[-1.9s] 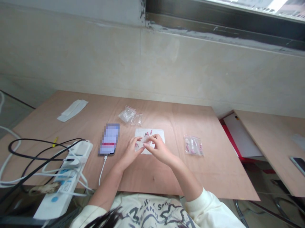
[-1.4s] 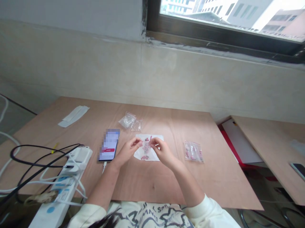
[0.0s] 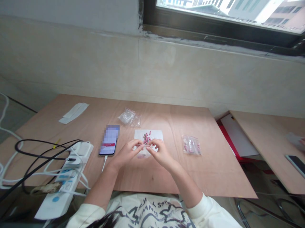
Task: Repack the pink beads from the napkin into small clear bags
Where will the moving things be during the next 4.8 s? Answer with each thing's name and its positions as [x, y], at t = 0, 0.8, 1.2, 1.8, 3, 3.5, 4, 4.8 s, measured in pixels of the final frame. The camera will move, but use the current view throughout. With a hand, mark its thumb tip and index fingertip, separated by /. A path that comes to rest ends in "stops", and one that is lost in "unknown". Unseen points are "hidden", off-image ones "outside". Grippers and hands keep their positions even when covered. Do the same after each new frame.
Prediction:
small clear zip bag: [144, 151] [146, 151] [147, 152] [194, 139] [196, 146] stops
small clear zip bag: hidden hidden hidden hidden [128, 116] [146, 155] [143, 146] [141, 147]
left hand: [144, 146]/[144, 148] [144, 147]/[143, 149] [143, 147]/[144, 148] [139, 141]/[140, 142] [124, 119]/[129, 114] [142, 157]/[151, 153] [141, 150]/[140, 152] [136, 147]/[134, 150]
right hand: [147, 147]/[147, 148] [149, 147]/[150, 148] [150, 146]/[153, 149] [195, 139]/[193, 141] [172, 139]/[174, 137] [152, 143]/[144, 144] [141, 146]/[145, 141] [146, 151]/[146, 153]

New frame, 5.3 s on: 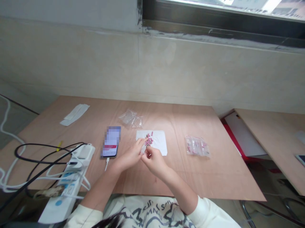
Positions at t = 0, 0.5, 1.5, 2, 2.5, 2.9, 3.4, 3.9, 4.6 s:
small clear zip bag: [144, 149] [142, 156] [140, 143] [142, 148] [141, 144] [141, 142] [141, 146] stops
left hand: [140, 153]/[149, 138] [141, 157]/[148, 149] [142, 147]/[142, 137] [146, 152]/[144, 140] [144, 149]/[143, 138] [143, 146]/[142, 136] [146, 149]/[145, 140] [143, 147]/[142, 138] [142, 150]/[140, 141]
right hand: [144, 155]/[147, 158] [148, 154]/[149, 157] [156, 133]/[153, 134] [146, 144]/[145, 144] [155, 135]/[151, 133] [156, 134]/[153, 135] [147, 140]/[145, 140] [152, 134]/[150, 135] [152, 139]/[151, 139]

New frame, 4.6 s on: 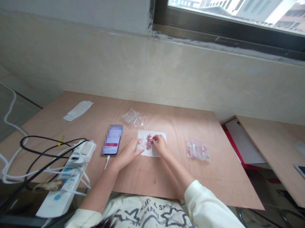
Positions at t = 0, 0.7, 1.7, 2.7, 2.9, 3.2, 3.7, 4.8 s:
small clear zip bag: [141, 145] [142, 143] [142, 144] [145, 145] [144, 145] [143, 148] [142, 146] [148, 151]
left hand: [143, 150]/[142, 140] [144, 146]/[143, 139] [145, 148]/[145, 139] [146, 149]/[146, 141] [146, 149]/[145, 141] [144, 153]/[143, 144] [144, 150]/[144, 142] [145, 143]/[145, 142]

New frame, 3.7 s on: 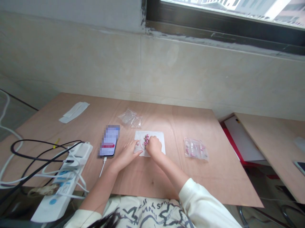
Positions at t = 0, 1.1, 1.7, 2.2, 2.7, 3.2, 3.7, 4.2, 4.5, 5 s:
small clear zip bag: [139, 146] [144, 151] [147, 148] [148, 155] [147, 150] [147, 155] [147, 152] [147, 153] [147, 154] [154, 150]
left hand: [141, 151]/[141, 142] [141, 144]/[142, 143] [142, 142]/[142, 144] [147, 150]/[147, 154] [145, 146]/[146, 149] [147, 151]/[148, 153] [144, 148]/[145, 150] [144, 149]/[143, 153] [145, 150]/[144, 154] [142, 144]/[144, 143]
right hand: [150, 143]/[148, 141] [151, 143]/[151, 141] [153, 141]/[155, 144] [148, 149]/[149, 150] [150, 145]/[152, 147] [150, 150]/[151, 150] [149, 147]/[151, 148] [151, 148]/[155, 151] [151, 149]/[155, 152] [157, 146]/[157, 150]

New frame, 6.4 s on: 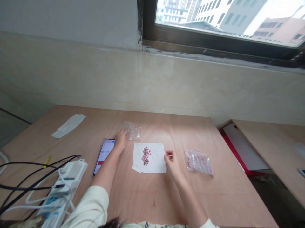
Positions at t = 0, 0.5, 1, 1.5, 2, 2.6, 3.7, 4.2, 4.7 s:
small clear zip bag: [128, 129] [134, 138] [142, 168] [138, 173] [142, 176] [140, 170] [139, 159] stops
left hand: [126, 136]/[130, 129] [133, 145]/[140, 141] [142, 166]/[142, 170] [141, 179]/[137, 184] [143, 182]/[143, 188] [137, 177]/[144, 163] [141, 166]/[141, 154] [140, 164]/[140, 153] [141, 163]/[141, 152]
right hand: [165, 155]/[166, 153] [164, 152]/[157, 153] [145, 171]/[137, 162] [137, 178]/[138, 181] [141, 180]/[143, 185] [141, 181]/[143, 187] [151, 154]/[150, 155] [151, 152]/[149, 151] [149, 154]/[147, 153]

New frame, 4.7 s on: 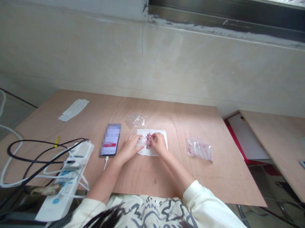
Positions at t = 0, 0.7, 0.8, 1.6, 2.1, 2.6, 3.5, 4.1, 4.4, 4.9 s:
small clear zip bag: [142, 142] [141, 142] [141, 142] [141, 141] [142, 141] [141, 140] [141, 139] [141, 145] [146, 154] [148, 147]
left hand: [143, 147]/[143, 137] [143, 147]/[143, 137] [143, 146]/[142, 137] [143, 145]/[142, 136] [144, 145]/[143, 137] [143, 145]/[142, 136] [142, 144]/[141, 136] [145, 147]/[142, 139] [144, 151]/[145, 146] [142, 140]/[143, 141]
right hand: [151, 139]/[150, 138] [152, 136]/[150, 135] [151, 136]/[150, 135] [153, 135]/[149, 136] [147, 138]/[145, 136] [152, 136]/[149, 136] [149, 134]/[149, 134] [143, 149]/[143, 147] [152, 149]/[152, 150] [155, 140]/[157, 142]

